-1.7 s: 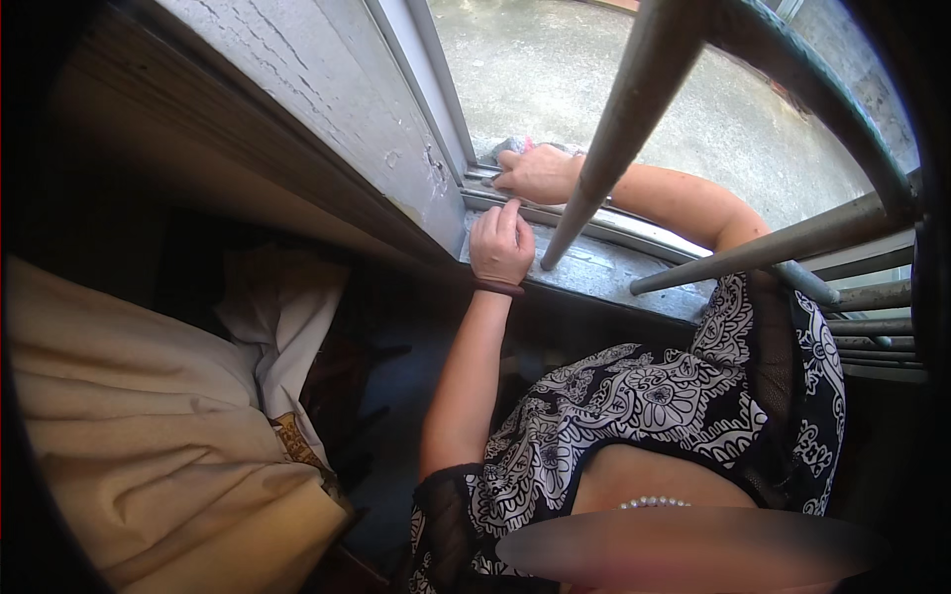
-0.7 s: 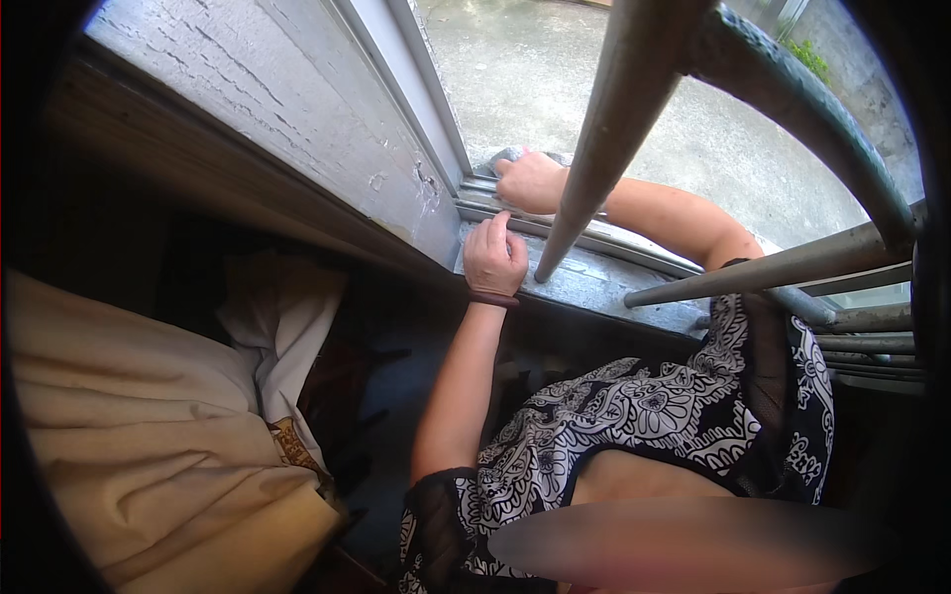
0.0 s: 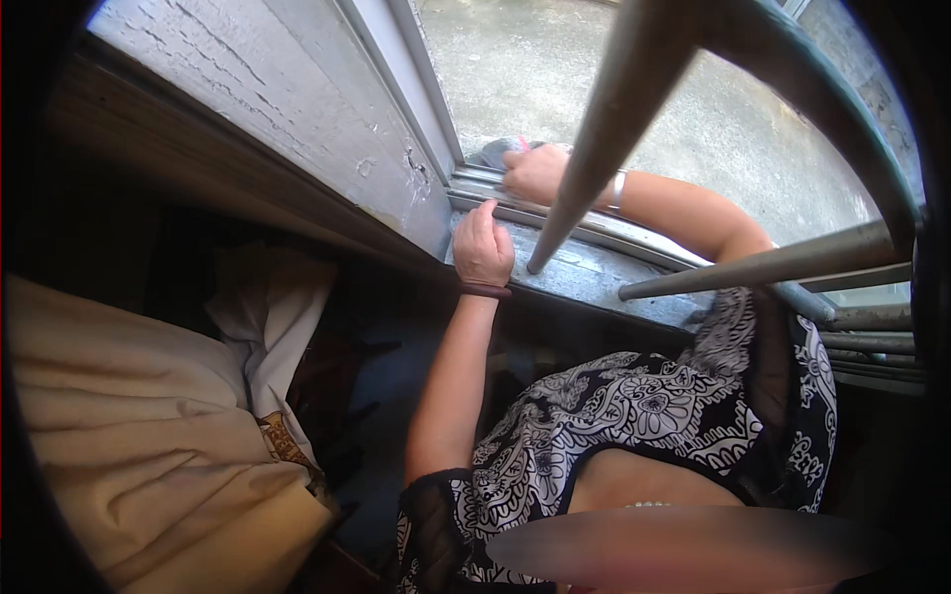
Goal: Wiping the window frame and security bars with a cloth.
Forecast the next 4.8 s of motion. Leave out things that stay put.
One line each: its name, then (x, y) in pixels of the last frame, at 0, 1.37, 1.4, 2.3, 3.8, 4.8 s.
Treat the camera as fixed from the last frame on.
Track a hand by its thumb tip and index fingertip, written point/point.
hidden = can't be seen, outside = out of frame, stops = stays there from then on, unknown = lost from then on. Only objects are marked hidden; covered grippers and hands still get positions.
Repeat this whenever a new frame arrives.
gray and pink cloth: (502, 153) (525, 149) (522, 143) (564, 154) (589, 135) (538, 110)
left hand: (500, 221)/(496, 198) (486, 199)/(481, 176) (489, 197)/(484, 173) (461, 207)/(456, 186) (470, 197)/(470, 176) (487, 119)/(466, 104)
right hand: (515, 191)/(506, 184) (554, 182)/(551, 177) (544, 178)/(541, 172) (590, 178)/(589, 177) (601, 116)/(606, 118) (543, 42)/(528, 53)

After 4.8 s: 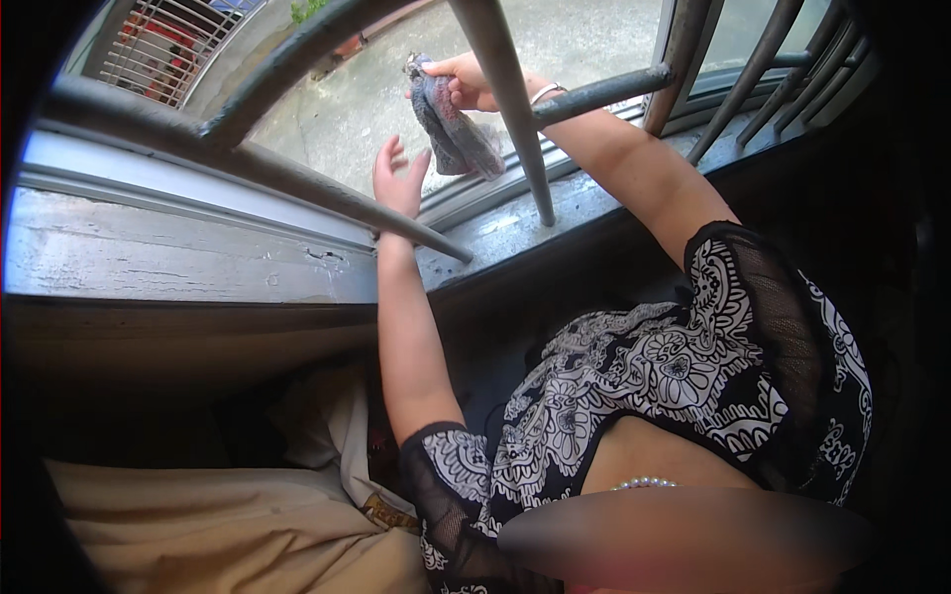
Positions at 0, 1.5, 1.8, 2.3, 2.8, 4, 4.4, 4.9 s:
gray and pink cloth: (450, 128) (419, 251) (439, 205) (495, 147) (458, 172) (455, 151) (449, 137) hidden
left hand: (420, 148)/(399, 140) (435, 180)/(431, 177) (426, 143)/(429, 149) (507, 117)/(507, 113) (493, 165)/(505, 159) (523, 109)/(514, 103) (505, 108)/(494, 100) (538, 114)/(531, 106)
right hand: (423, 62)/(415, 80) (447, 168)/(440, 150) (584, 187)/(567, 176) (572, 121)/(566, 118) (564, 128)/(559, 127) (571, 121)/(565, 120) (569, 119)/(563, 121) (582, 115)/(576, 116)

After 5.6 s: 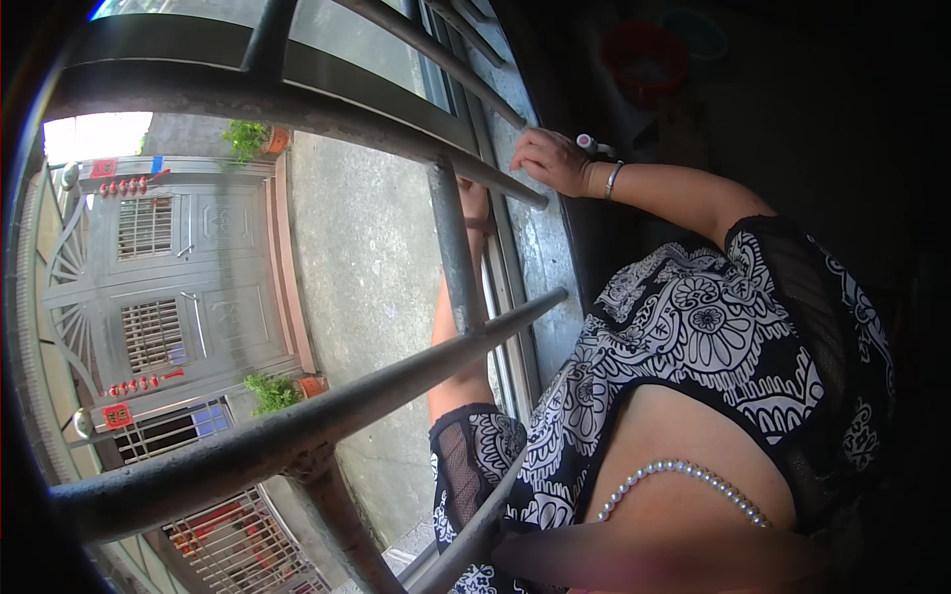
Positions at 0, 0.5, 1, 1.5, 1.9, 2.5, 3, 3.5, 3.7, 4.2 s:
gray and pink cloth: hidden (434, 226) (447, 225) (447, 276) (440, 264) (455, 301) (457, 284) (559, 208) (559, 208) (570, 248)
left hand: (480, 170)/(475, 160) (478, 180)/(469, 175) (484, 182)/(480, 168) (489, 252)/(493, 238) (481, 191)/(484, 180) (499, 317)/(500, 311) (439, 264)/(445, 251) (426, 249)/(431, 234) (417, 273)/(427, 261) (373, 299)/(436, 245)
right hand: (525, 162)/(520, 165) (520, 159)/(516, 161) (530, 158)/(525, 161) (525, 167)/(521, 170) (524, 166)/(518, 168) (511, 184)/(507, 186) (490, 213)/(494, 223) (488, 166)/(489, 158) (531, 209)/(509, 191) (596, 246)/(553, 247)

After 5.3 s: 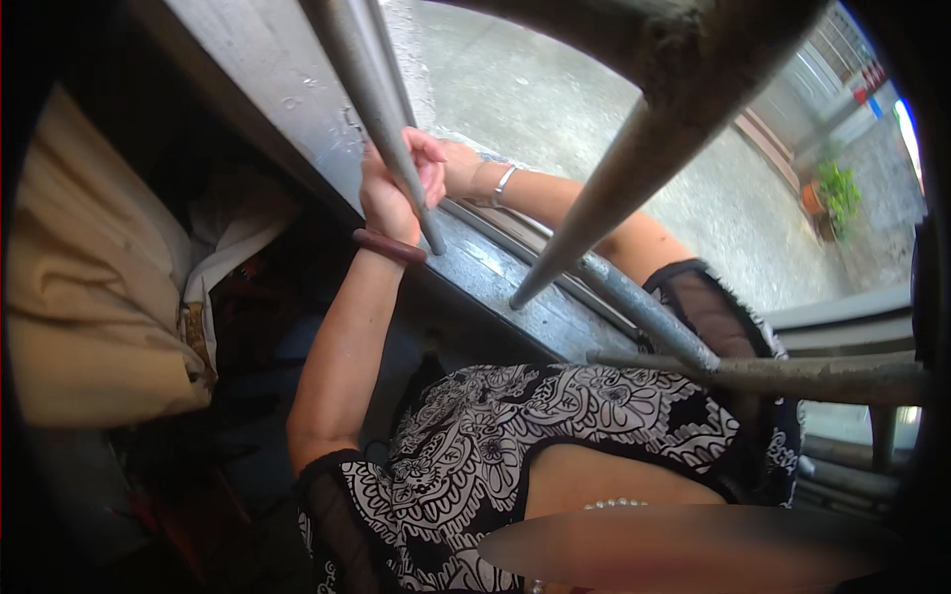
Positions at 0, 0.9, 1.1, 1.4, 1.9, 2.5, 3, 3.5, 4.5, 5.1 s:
gray and pink cloth: (483, 181) (477, 201) (515, 214) (582, 243) (512, 223) (513, 214) (555, 229) (505, 169) (501, 167) (433, 161)
left hand: (393, 132)/(437, 153) (392, 131)/(426, 158) (410, 125)/(437, 149) (423, 113)/(441, 138) (379, 136)/(396, 163) (399, 129)/(416, 157) (389, 128)/(410, 152) (391, 124)/(412, 155) (375, 117)/(400, 153) (376, 121)/(402, 156)
right hand: (425, 176)/(422, 172) (412, 184)/(407, 173) (468, 205)/(462, 198) (546, 236)/(546, 234) (462, 216)/(454, 212) (455, 208)/(450, 200) (512, 230)/(509, 228) (502, 136)/(486, 140) (485, 189)/(482, 163) (434, 181)/(423, 169)

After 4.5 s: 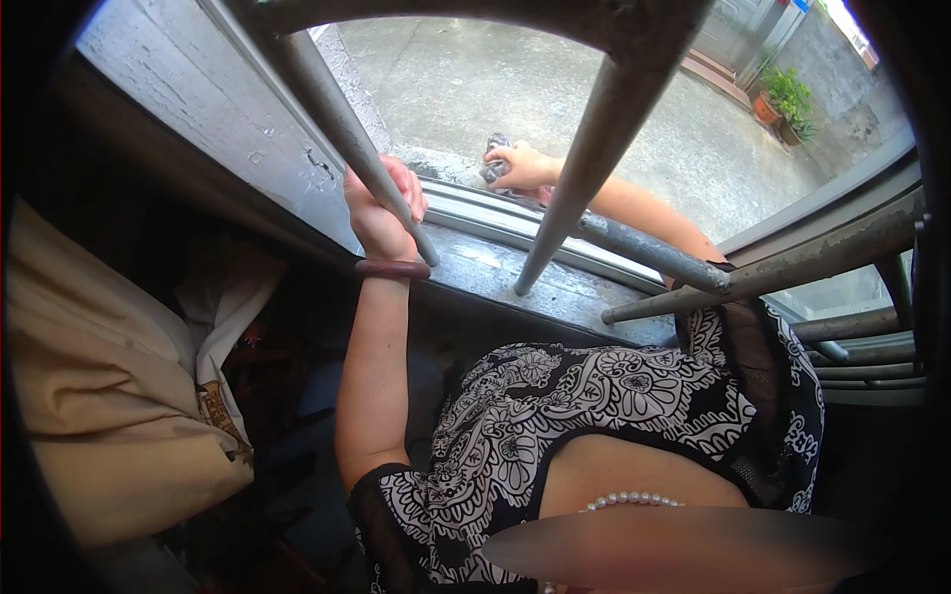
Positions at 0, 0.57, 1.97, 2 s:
gray and pink cloth: (505, 166) (437, 174) (453, 185) (458, 186)
left hand: (365, 160)/(395, 188) (367, 162)/(399, 190) (387, 151)/(411, 178) (391, 150)/(414, 177)
right hand: (493, 189)/(488, 161) (440, 191)/(428, 181) (476, 201)/(456, 195) (482, 203)/(462, 197)

